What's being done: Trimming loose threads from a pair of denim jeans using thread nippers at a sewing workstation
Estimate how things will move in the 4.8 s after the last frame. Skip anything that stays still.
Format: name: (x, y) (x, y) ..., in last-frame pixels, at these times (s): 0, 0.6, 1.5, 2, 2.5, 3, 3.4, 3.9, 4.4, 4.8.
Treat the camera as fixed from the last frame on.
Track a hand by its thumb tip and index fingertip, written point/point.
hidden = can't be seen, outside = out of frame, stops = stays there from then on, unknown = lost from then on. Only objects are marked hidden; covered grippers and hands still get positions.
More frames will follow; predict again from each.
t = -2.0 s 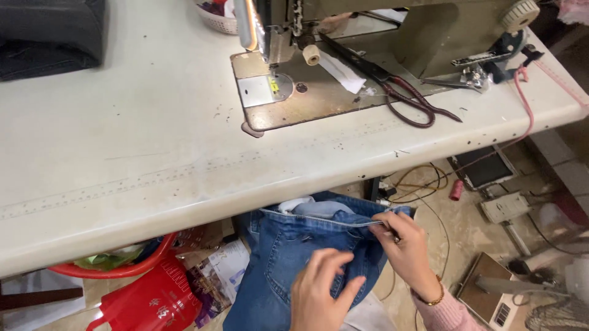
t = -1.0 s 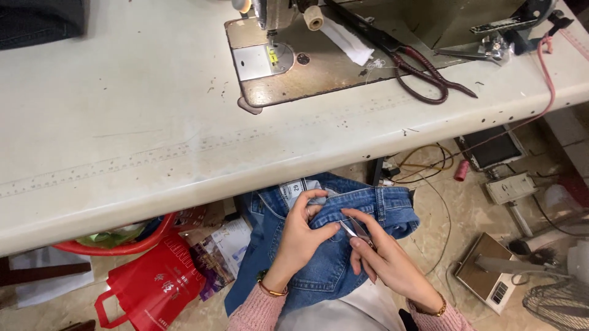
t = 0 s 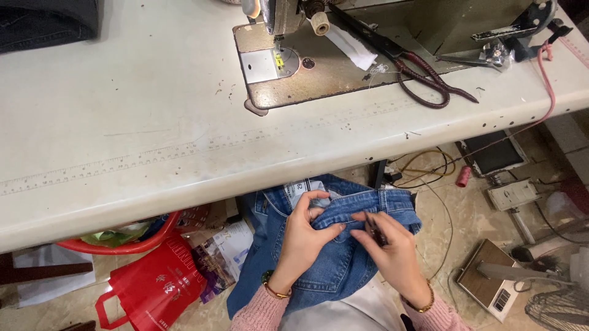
blue denim jeans: (318, 239) (309, 242) (307, 242) (309, 241) (307, 244) (303, 244) (298, 247) (301, 246) (303, 245) (307, 244)
metal thread nippers: (375, 230) (372, 237) (346, 235) (345, 239) (347, 237) (348, 231) (352, 241) (348, 235) (367, 235) (354, 222)
left hand: (344, 225)/(330, 198) (324, 216)/(311, 191) (322, 220)/(307, 200) (328, 222)/(310, 205) (333, 225)/(313, 211) (332, 225)/(316, 211) (330, 224)/(310, 211) stops
right hand: (354, 231)/(353, 217) (369, 235)/(356, 212) (340, 235)/(329, 214) (341, 230)/(331, 211) (341, 231)/(330, 205) (340, 231)/(335, 200) (346, 225)/(327, 204) (341, 225)/(327, 200) (368, 223)/(347, 210) (343, 227)/(347, 216)

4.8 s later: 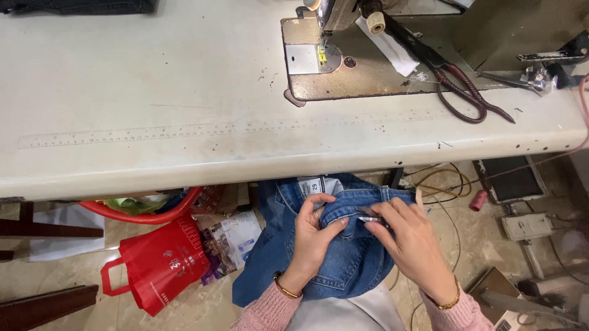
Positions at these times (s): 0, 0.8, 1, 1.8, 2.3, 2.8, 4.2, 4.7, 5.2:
metal thread nippers: (377, 221) (377, 228) (388, 213) (371, 238) (372, 239) (368, 233) (387, 227) (393, 229) (405, 235)
left hand: (348, 220)/(333, 203) (347, 220)/(335, 200) (348, 221)/(334, 200) (348, 218)/(336, 200) (350, 219)/(338, 201) (351, 221)/(338, 209) (356, 225)/(344, 208) (349, 226)/(342, 203) (392, 286)/(381, 274)
right hand: (366, 225)/(370, 214) (370, 226)/(373, 236) (387, 214)/(379, 205) (367, 237)/(354, 205) (369, 240)/(356, 205) (366, 238)/(356, 207) (362, 221)/(368, 225) (384, 232)/(377, 214) (407, 211)/(407, 222)

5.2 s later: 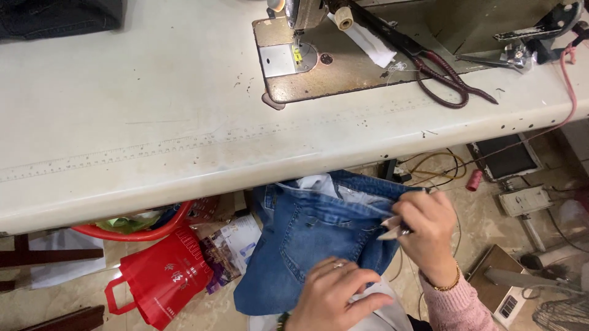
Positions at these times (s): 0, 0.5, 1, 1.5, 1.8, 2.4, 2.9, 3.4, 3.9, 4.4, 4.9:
metal thread nippers: (394, 229) (370, 253) (373, 240) (386, 245) (361, 241) (359, 239) (361, 245) (359, 246) (359, 246) (354, 239) (367, 249)
left hand: (383, 284)/(371, 273) (351, 218)/(346, 218) (325, 207)/(315, 214) (335, 211)/(324, 229) (332, 211)/(322, 230) (329, 212)/(324, 234) (334, 210)/(317, 234) (332, 211)/(317, 234) (332, 213)/(316, 236) (334, 217)/(329, 235) (336, 214)/(339, 225)
right hand: (394, 205)/(395, 216) (362, 230)/(360, 228) (367, 220)/(371, 220) (377, 233)/(357, 238) (348, 233)/(331, 245) (349, 227)/(334, 242) (350, 238)/(334, 250) (347, 239)/(333, 251) (348, 239)/(334, 252) (347, 239)/(340, 248) (356, 241)/(349, 259)

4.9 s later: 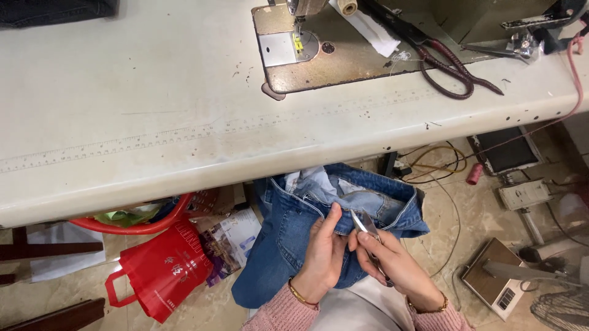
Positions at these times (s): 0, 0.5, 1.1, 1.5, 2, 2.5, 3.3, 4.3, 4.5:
metal thread nippers: (369, 239) (368, 238) (359, 233) (378, 232) (374, 218) (404, 205) (383, 195) (373, 215) (394, 220)
left hand: (338, 204)/(341, 216) (338, 204)/(338, 222) (338, 207)/(339, 217) (337, 205)/(348, 198) (342, 209)/(339, 220) (342, 203)/(349, 204) (351, 210)/(352, 213) (342, 204)/(346, 205) (344, 211)/(344, 207)
right hand: (359, 232)/(351, 249) (357, 234)/(347, 250) (353, 234)/(347, 242) (369, 228)/(358, 240) (353, 212)/(356, 216) (384, 201)/(385, 214) (371, 188)/(373, 201) (367, 217)/(377, 225) (398, 218)/(386, 214)

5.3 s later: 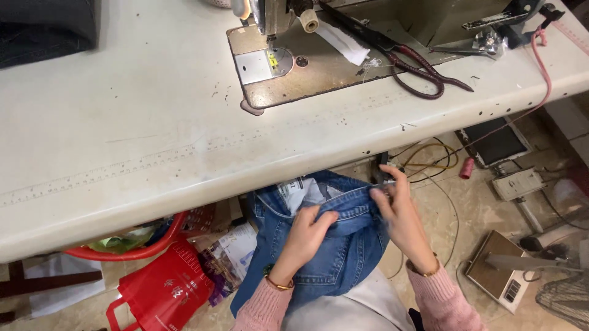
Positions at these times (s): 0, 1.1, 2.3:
metal thread nippers: (387, 188) (361, 239) (365, 243)
left hand: (336, 211)/(332, 227) (340, 215)/(327, 231) (342, 211)/(347, 219)
right hand: (374, 192)/(380, 170) (361, 236)/(346, 217) (364, 230)/(351, 207)

